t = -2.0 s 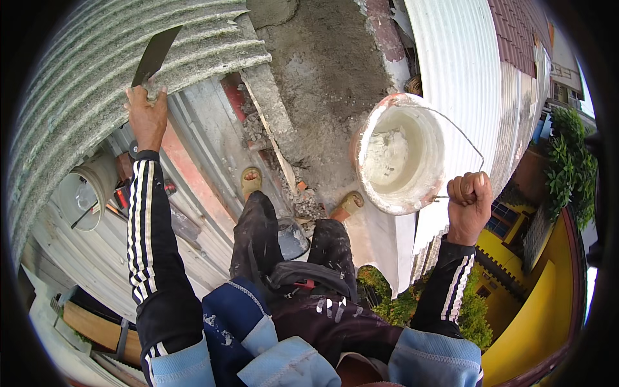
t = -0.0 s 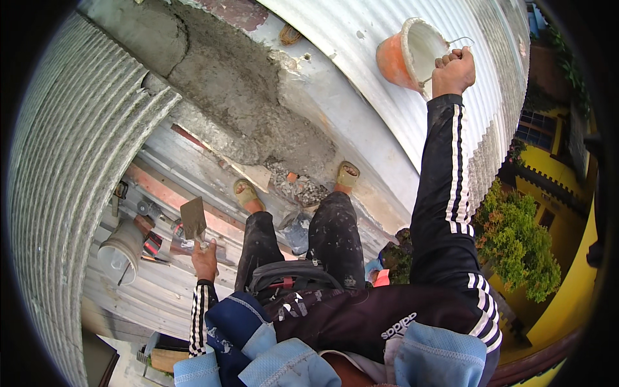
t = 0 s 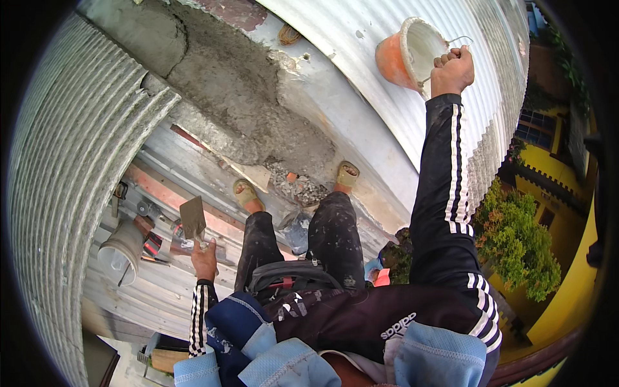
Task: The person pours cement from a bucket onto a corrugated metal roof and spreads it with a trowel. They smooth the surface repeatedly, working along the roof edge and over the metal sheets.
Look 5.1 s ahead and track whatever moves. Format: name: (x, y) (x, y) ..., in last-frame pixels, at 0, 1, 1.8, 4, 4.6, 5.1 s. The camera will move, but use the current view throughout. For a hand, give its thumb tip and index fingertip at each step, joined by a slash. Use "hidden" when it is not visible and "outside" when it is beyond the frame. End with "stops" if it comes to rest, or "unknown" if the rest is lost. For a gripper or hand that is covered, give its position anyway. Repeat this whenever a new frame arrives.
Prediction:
wooden-handled trowel: (194, 223) (206, 205) (199, 212) (422, 202) (330, 237) (323, 238)
dark cement-stained bucket: (296, 232) (296, 232) (296, 232) (296, 232) (308, 228) (317, 232)
left hand: (214, 241)/(201, 238) (225, 225)/(213, 218) (220, 230)/(209, 226) (372, 168)/(398, 167) (379, 169)/(404, 169) (376, 164)/(403, 167)
right hand: (463, 49)/(455, 54) (415, 52)/(416, 61) (336, 129)/(331, 128) (415, 198)/(414, 200) (317, 236)/(318, 242) (308, 248)/(310, 252)

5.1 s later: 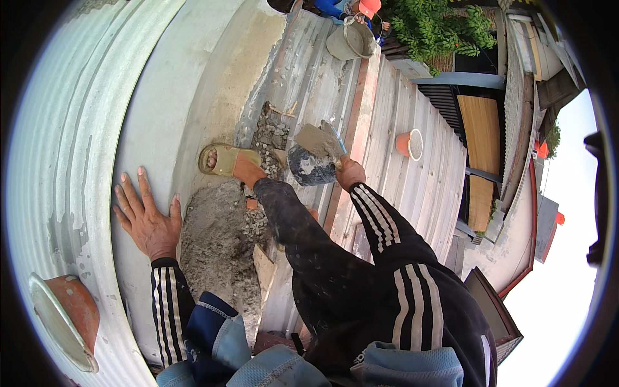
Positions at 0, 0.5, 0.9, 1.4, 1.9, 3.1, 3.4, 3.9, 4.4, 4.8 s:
wooden-handled trowel: (320, 145) (396, 68) (340, 48) (298, 35) (315, 19) (298, 14) (303, 11) (369, 36) (374, 62) (387, 85)
dark cement-stained bucket: (312, 163) (364, 113) (345, 82) (324, 27) (333, 15) outside outside outside stops
pale grey cement bucket: (350, 41) (350, 41) (350, 41) (350, 41) (350, 41) (350, 41) (350, 41) (344, 64) (343, 75) (340, 121)
left hand: (171, 194)/(141, 168) (173, 194)/(142, 166) (170, 203)/(139, 175) (208, 100)/(174, 61) (220, 53)/(197, 17) (216, 55)/(195, 15) (202, 64)/(186, 23) (216, 61)/(198, 21) (224, 42)/(208, 12) (253, 102)/(223, 101)
right hand: (338, 168)/(343, 162) (402, 109)/(410, 102) (361, 73)/(365, 65) (321, 51)/(322, 44) (335, 37)/(336, 34) (308, 27)/(312, 24) (312, 24)/(317, 24) (372, 50)/(375, 51) (361, 61)/(364, 60) (372, 87)/(375, 83)

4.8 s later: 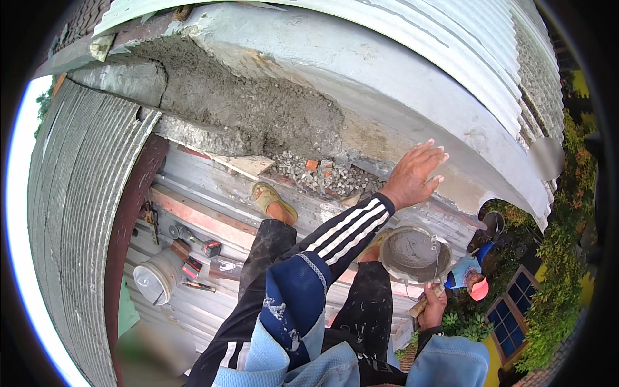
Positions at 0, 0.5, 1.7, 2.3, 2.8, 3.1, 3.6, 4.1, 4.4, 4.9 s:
wooden-handled trowel: (428, 298) (160, 239) (118, 58) (134, 17) (127, 26) (124, 25) (73, 62) (63, 91) (87, 88) (111, 151)
pale grey cement bucket: (414, 254) (151, 245) (127, 105) (120, 76) (118, 81) (117, 83) (105, 101) (89, 116) (97, 136) (69, 172)
left hand: (436, 182)/(442, 158) (282, 184)/(304, 185) (140, 146)/(149, 131) (101, 113)/(105, 109) (99, 116)/(103, 113) (102, 120)/(106, 117) (123, 142)/(133, 131) (106, 133)/(120, 128) (121, 155)/(119, 156) (97, 206)/(93, 198)
right hand: (426, 285)/(430, 287) (199, 343)/(231, 341) (126, 73)/(131, 59) (135, 44)/(148, 32) (129, 49)/(140, 40) (129, 49)/(141, 38) (76, 78)/(88, 69) (64, 113)/(76, 105) (87, 107)/(98, 89) (110, 169)/(118, 160)

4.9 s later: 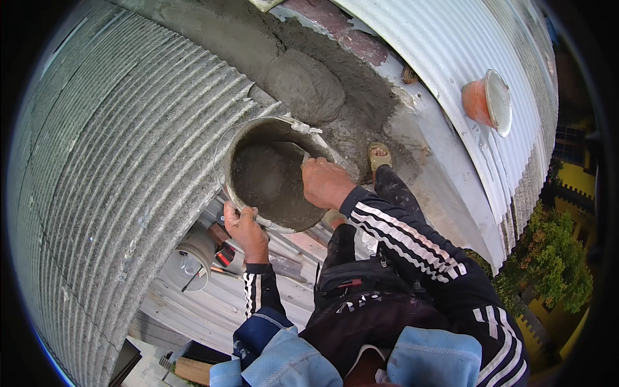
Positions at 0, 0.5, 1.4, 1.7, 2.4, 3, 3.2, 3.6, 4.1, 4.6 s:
wooden-handled trowel: (304, 158) (284, 133) (322, 131) (250, 140) (556, 249) (500, 323) (477, 345) (443, 361) (407, 363) (411, 364)
pale grey cement bucket: (279, 174) (276, 163) (233, 233) (248, 200) (471, 206) (463, 288) (446, 300) (420, 313) (394, 306) (387, 311)
left hand: (250, 208)/(246, 197) (240, 202)/(236, 206) (206, 258)/(205, 253) (216, 232)/(219, 225) (424, 209)/(416, 190) (256, 151)/(253, 149) (286, 124)/(281, 121) (406, 137)/(407, 126) (444, 189)/(466, 186) (446, 187)/(464, 183)
right hand: (311, 183)/(315, 174) (306, 169)/(300, 147) (325, 155)/(331, 135) (278, 218)/(294, 189) (514, 246)/(517, 238) (481, 305)/(480, 309) (465, 325)/(463, 329) (436, 341)/(433, 343) (401, 347)/(398, 348) (402, 349)/(399, 351)

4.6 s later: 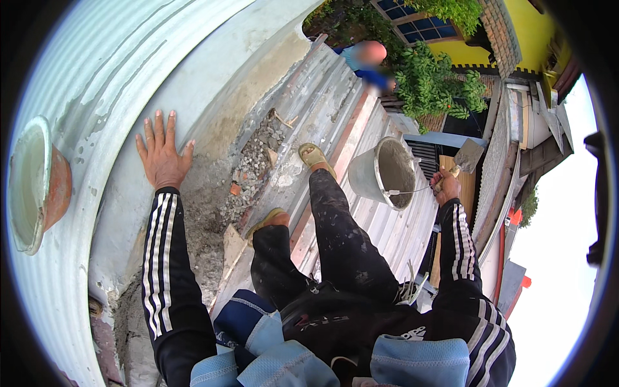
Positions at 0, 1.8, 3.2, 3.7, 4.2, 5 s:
wooden-handled trowel: (466, 159) (304, 74) (167, 298) (150, 280) (133, 280) (136, 289)
pale grey cement bucket: (383, 173) (331, 122) hidden hidden hidden hidden
left hand: (188, 143)/(173, 113) (190, 249)/(172, 258) (188, 295)/(193, 318) stops
right hand: (442, 167)/(442, 170) (325, 108)/(325, 103) (182, 292)/(181, 281) (163, 276)/(161, 265) (150, 277)/(149, 267) (152, 284)/(146, 277)

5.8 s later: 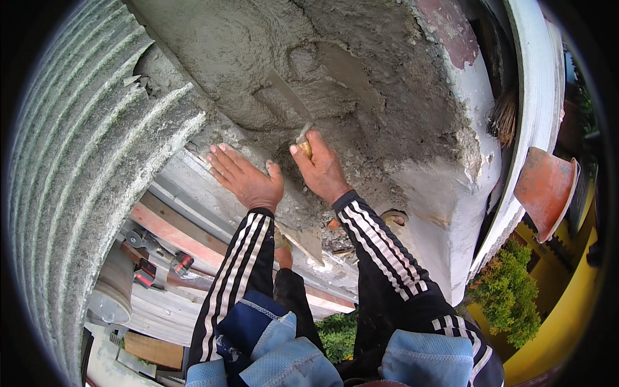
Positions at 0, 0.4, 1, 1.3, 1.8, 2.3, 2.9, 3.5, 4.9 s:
wooden-handled trowel: (293, 100) (273, 52) (340, 48) (395, 97) (295, 23) (319, 15) outside (246, 57) outside
right hand: (295, 150)/(306, 145) (274, 87)/(288, 84) (335, 96)/(350, 90) (369, 148)/(377, 145) (293, 56)/(309, 54) (315, 62)/(329, 66) (277, 9)/(294, 12) (263, 92)/(278, 88) (313, 31)/(322, 42)

